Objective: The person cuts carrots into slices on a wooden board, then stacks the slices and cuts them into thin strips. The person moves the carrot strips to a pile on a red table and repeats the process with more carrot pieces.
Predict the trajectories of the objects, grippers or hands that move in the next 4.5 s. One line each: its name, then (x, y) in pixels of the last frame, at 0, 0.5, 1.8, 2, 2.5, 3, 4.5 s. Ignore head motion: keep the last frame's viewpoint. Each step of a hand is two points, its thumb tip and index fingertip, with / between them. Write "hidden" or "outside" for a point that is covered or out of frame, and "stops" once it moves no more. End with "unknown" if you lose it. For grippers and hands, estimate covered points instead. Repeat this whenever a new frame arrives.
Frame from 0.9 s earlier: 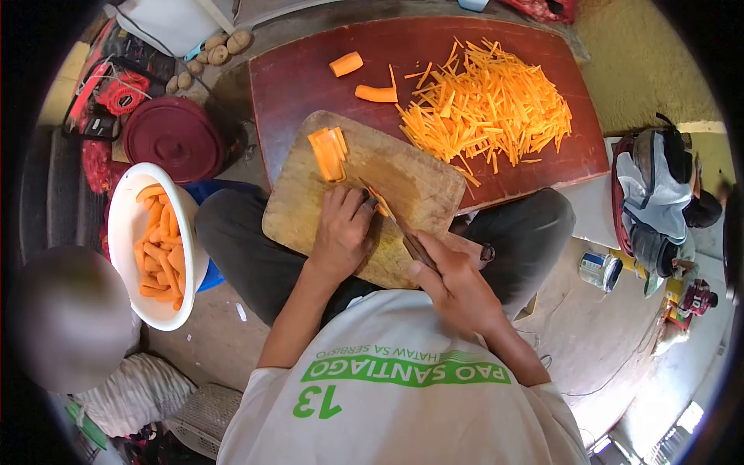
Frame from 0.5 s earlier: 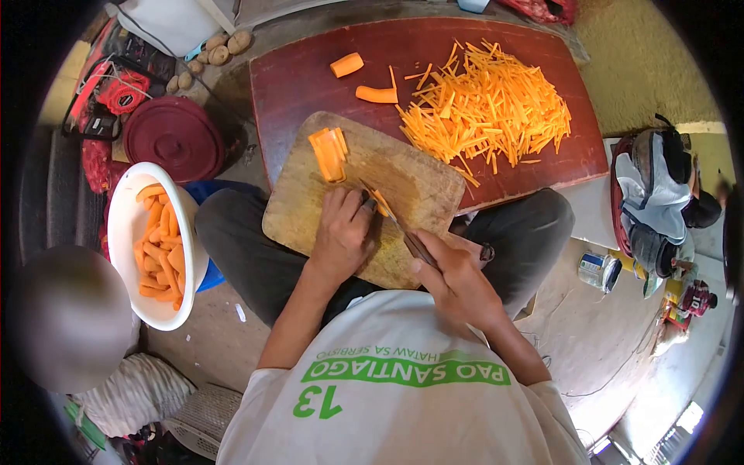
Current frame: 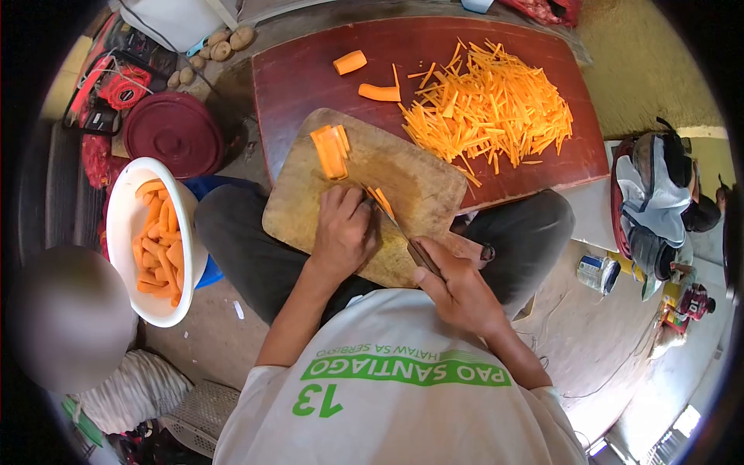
kitchen knife: (402, 231) (402, 233) (489, 148) (451, 172) (432, 196) (426, 229) (415, 216)
small stack of carrot slices: (331, 159) (331, 159) (333, 159) (333, 158) (350, 172) (395, 198) (397, 200)
left hand: (372, 219)/(370, 207) (362, 208)/(363, 196) (338, 182)/(333, 139) (337, 178)/(331, 133) (353, 190)/(347, 153) (395, 221)/(393, 197) (385, 223)/(393, 200)
right hand: (415, 274)/(416, 239) (420, 280)/(422, 243) (498, 174)/(490, 154) (464, 214)/(464, 187) (445, 237)/(444, 207) (438, 269)/(441, 235) (428, 256)/(429, 226)

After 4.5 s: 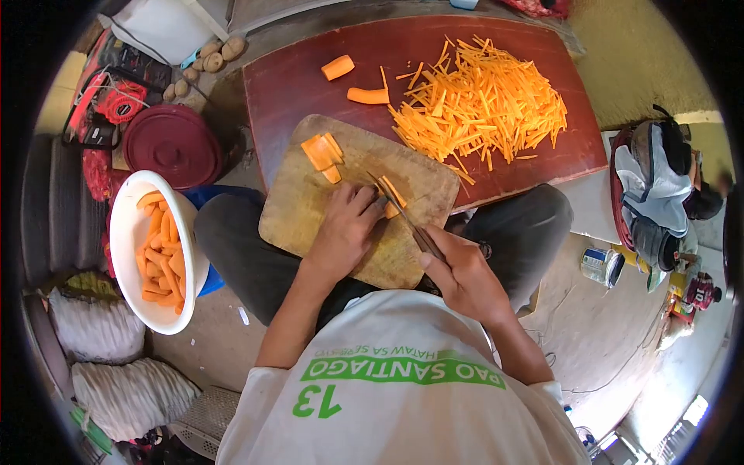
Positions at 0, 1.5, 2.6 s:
kitchen knife: (406, 217) (388, 208) (393, 213)
right hand: (420, 256)/(420, 226) (401, 245)/(402, 217) (410, 250)/(411, 227)

